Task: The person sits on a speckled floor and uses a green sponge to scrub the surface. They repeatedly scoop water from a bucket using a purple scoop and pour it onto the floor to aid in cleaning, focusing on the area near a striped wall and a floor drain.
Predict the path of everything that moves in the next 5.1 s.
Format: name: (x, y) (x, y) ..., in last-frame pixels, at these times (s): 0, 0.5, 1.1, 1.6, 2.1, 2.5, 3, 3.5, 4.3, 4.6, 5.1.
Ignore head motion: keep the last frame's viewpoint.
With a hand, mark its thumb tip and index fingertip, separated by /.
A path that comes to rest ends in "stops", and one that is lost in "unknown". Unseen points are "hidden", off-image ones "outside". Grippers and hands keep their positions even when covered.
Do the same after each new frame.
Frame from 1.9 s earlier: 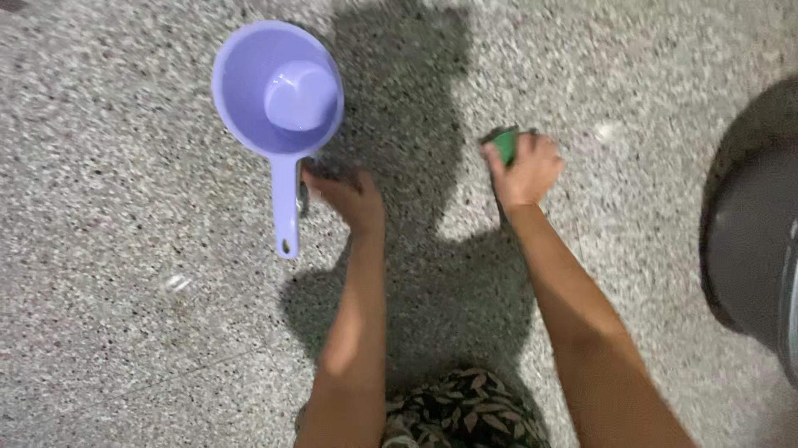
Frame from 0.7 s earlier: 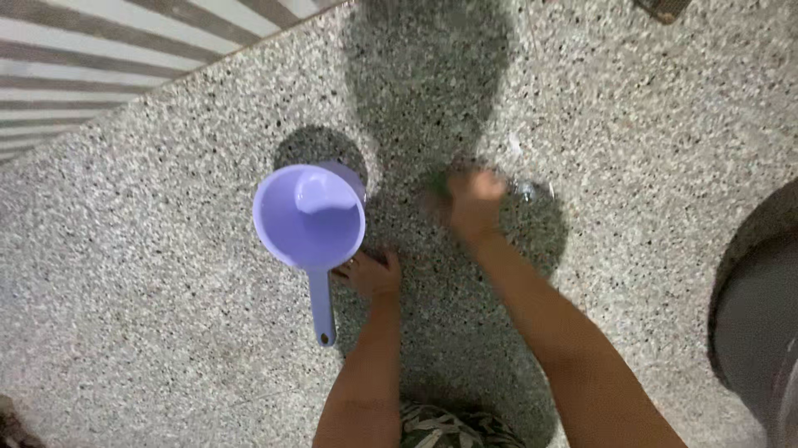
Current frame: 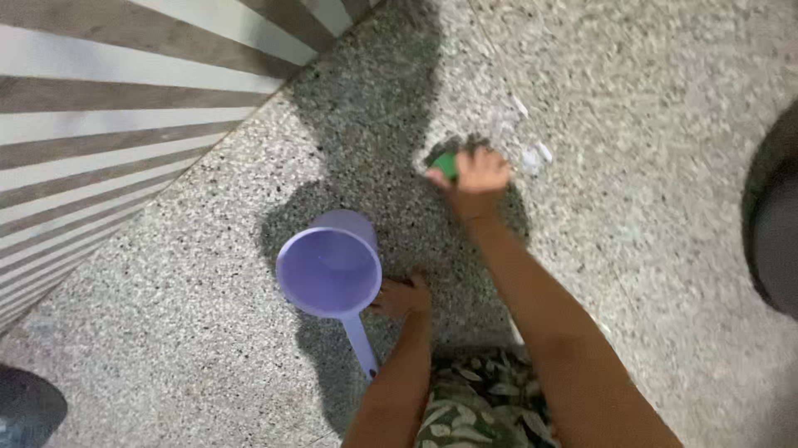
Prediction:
purple plastic water scoop: (332, 269) (332, 269) (332, 269) (543, 217) outside outside (655, 346) (354, 368) (178, 422) stops
green scrubbing sponge: (454, 164) (433, 240) (440, 256) (440, 256) (440, 256) (440, 256) (440, 256) (440, 256) (440, 256) (428, 252) (278, 316)
left hand: (412, 272)/(363, 277) (411, 270)/(361, 277) (418, 277)/(372, 273) (432, 300)/(402, 282) (528, 289)/(528, 268) (498, 285)/(492, 265) (424, 260)/(401, 238) (345, 285)/(320, 261) (273, 329)/(247, 336) (247, 348)/(218, 350) (244, 352)/(213, 351)
right hand: (434, 184)/(457, 181) (427, 240)/(432, 213) (353, 308)/(382, 264) (519, 278)/(513, 261) outside outside (650, 380)/(655, 349) (404, 386)/(420, 337) (251, 386)/(245, 366) (436, 244)/(447, 221) (308, 305)/(313, 283)

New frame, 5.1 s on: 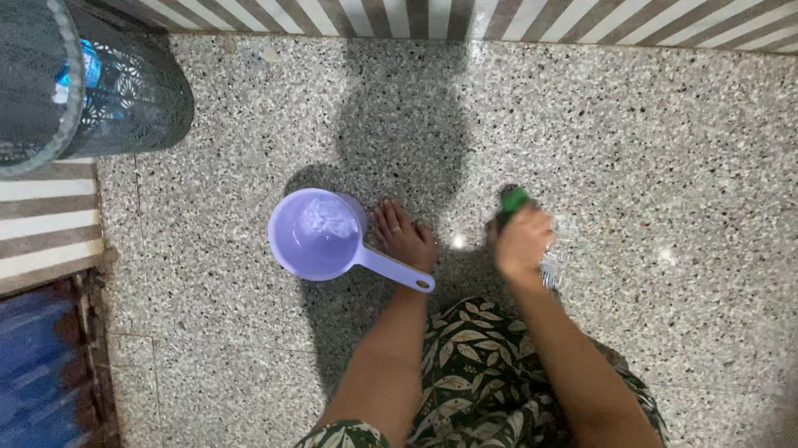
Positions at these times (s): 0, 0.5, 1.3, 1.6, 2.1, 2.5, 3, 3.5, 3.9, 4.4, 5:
purple plastic water scoop: (322, 236) (322, 236) (322, 236) (322, 236) (322, 236) (322, 236) (322, 236) (322, 236) (322, 236) (322, 236) (264, 261)
green scrubbing sponge: (514, 208) (466, 160) (399, 169) (417, 101) (378, 72) (448, 28) (456, 24) (402, 25) (377, 4) outside outside
left hand: (417, 223)/(390, 201) (414, 221)/(389, 200) (418, 220)/(388, 198) (417, 217)/(390, 197) (420, 219)/(389, 200) (423, 218)/(394, 200) (421, 215)/(392, 197) (419, 214)/(388, 198) (419, 209)/(388, 194) (411, 218)/(386, 200) (329, 210)/(303, 209)
right hand: (501, 225)/(531, 208) (461, 173)/(480, 148) (415, 160)/(415, 140) (410, 120)/(420, 95) (393, 111)/(362, 79) (438, 50)/(447, 29) (450, 44)/(422, 36) (417, 44)/(383, 40) (404, 38)/(377, 28) (347, 5)/(338, 15) outside

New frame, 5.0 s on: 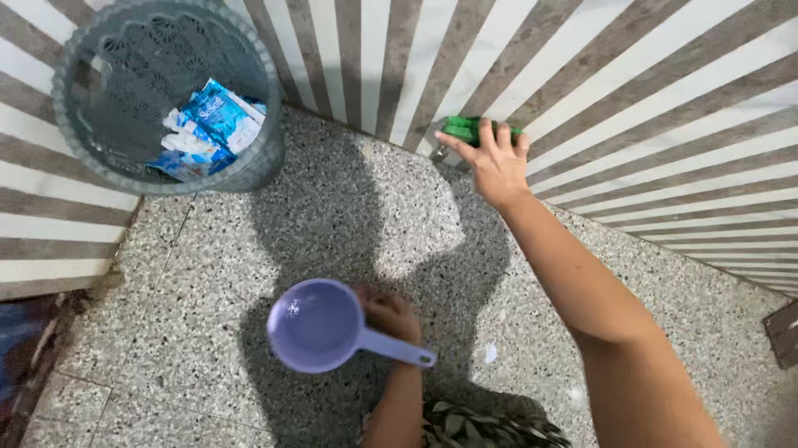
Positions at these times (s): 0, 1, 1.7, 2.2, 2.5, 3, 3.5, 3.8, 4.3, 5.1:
purple plastic water scoop: (320, 326) (291, 324) stops
green scrubbing sponge: (479, 131) (451, 166) (435, 161) (440, 234) (439, 215) (418, 182) (418, 192) (484, 189) (494, 251) (535, 240)
left hand: (390, 291)/(360, 283) (423, 277)/(398, 257) (424, 275)/(399, 255) (427, 276)/(400, 253) (427, 276)/(399, 253) (425, 271)/(398, 251) (426, 272)/(399, 254) (427, 279)/(399, 255) (446, 286)/(435, 258) (482, 288)/(473, 259)
right hand: (484, 147)/(436, 128) (449, 178)/(420, 159) (430, 174)/(416, 149) (433, 249)/(420, 232) (439, 217)/(436, 198) (417, 202)/(414, 191) (409, 212)/(396, 189) (475, 202)/(469, 178) (494, 267)/(481, 250) (544, 245)/(558, 237)

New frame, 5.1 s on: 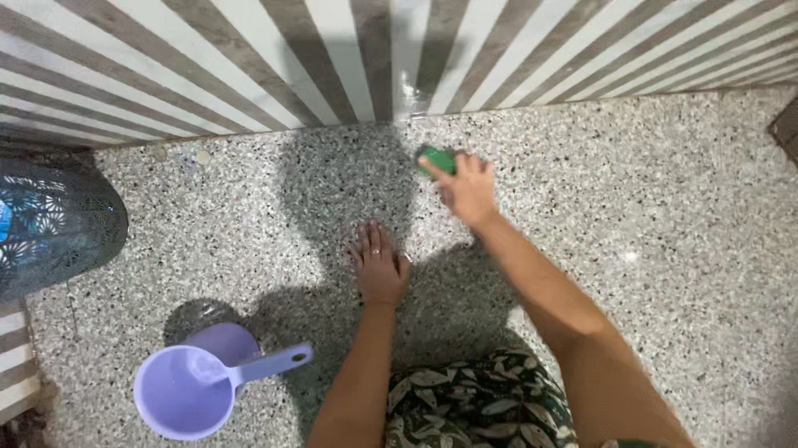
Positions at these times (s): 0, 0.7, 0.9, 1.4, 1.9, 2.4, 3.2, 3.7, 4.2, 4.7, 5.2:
purple plastic water scoop: (196, 383) (196, 383) (196, 383) (196, 383) (196, 383) (196, 383) (196, 383) (192, 370) (347, 215) (370, 180) (331, 175)
green scrubbing sponge: (444, 163) (538, 132) (585, 123) (588, 121) (495, 188) (566, 144) (501, 186) (499, 195) (496, 190) (450, 206) (561, 198)
left hand: (400, 247)/(377, 221) (445, 237)/(425, 214) (444, 235)/(424, 213) (445, 236)/(424, 212) (445, 233)/(429, 207) (442, 232)/(429, 210) (283, 332)/(295, 293) (254, 344)/(259, 347) (370, 268)/(397, 286) (392, 236)/(408, 260) (397, 231)/(414, 234)
right hand: (457, 164)/(469, 147) (526, 148)/(540, 139) (559, 129)/(577, 122) (558, 142)/(573, 125) (507, 183)/(503, 165) (536, 170)/(528, 177) (473, 212)/(485, 197) (483, 212)/(493, 182) (478, 205)/(489, 174) (457, 208)/(457, 196) (530, 214)/(540, 198)

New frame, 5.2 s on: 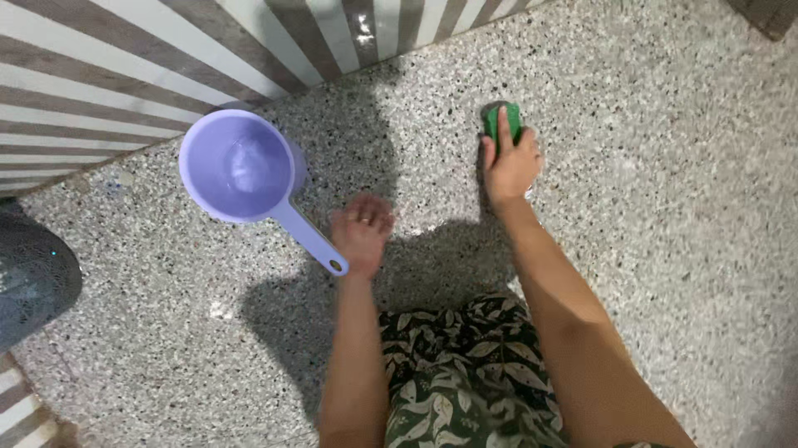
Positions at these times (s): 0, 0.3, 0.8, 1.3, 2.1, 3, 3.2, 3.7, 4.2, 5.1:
green scrubbing sponge: (504, 127) (513, 154) (500, 179) (487, 192) (516, 177) (563, 139) (476, 221) (517, 149) (451, 154) (387, 210)
left hand: (339, 206)/(358, 205) (425, 216)/(416, 192) (438, 216)/(431, 189) (436, 217)/(430, 188) (434, 217)/(431, 188) (432, 218)/(425, 189) (433, 217)/(426, 188) (430, 216)/(422, 188) (406, 224)/(391, 200) (389, 225)/(359, 209)
right hand: (475, 153)/(483, 133) (502, 167)/(512, 151) (501, 178)/(511, 172) (482, 199)/(497, 171) (515, 170)/(527, 138) (526, 161)/(541, 149) (477, 217)/(496, 213) (492, 163)/(514, 163) (436, 180)/(435, 152) (389, 217)/(374, 203)

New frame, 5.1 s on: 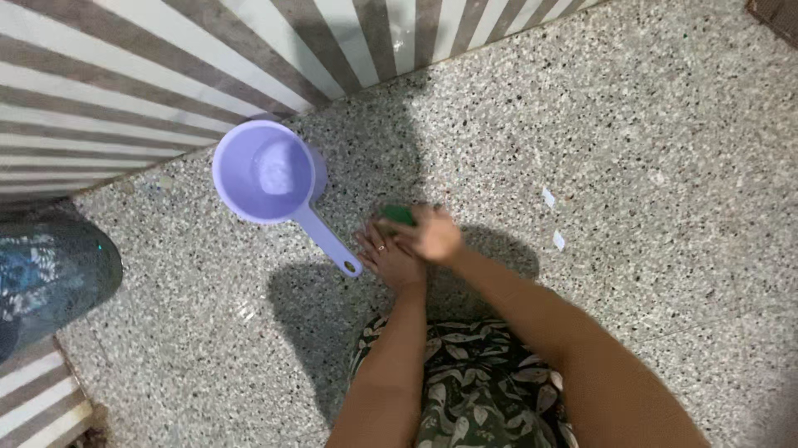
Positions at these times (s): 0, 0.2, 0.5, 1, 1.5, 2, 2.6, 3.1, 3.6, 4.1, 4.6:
green scrubbing sponge: (403, 219) (490, 138) (542, 174) (595, 171) (545, 175) (612, 82) (678, 3) (637, 11) (633, 11) outside outside
left hand: (404, 234)/(376, 218) (404, 233)/(378, 217) (415, 233)/(387, 215) (501, 209)/(498, 178) (515, 133)/(514, 111) (524, 112)/(518, 84) (526, 113)/(516, 86) (525, 114)/(512, 86) (524, 118)/(514, 86) (545, 109)/(518, 92) (544, 119)/(522, 83)
right hand: (404, 226)/(390, 212) (467, 176)/(467, 158) (519, 196)/(541, 188) (564, 194)/(575, 190) (560, 172)/(550, 158) (610, 87)/(614, 84) (638, 20)/(653, 2) (633, 18)/outside (640, 10)/outside outside outside

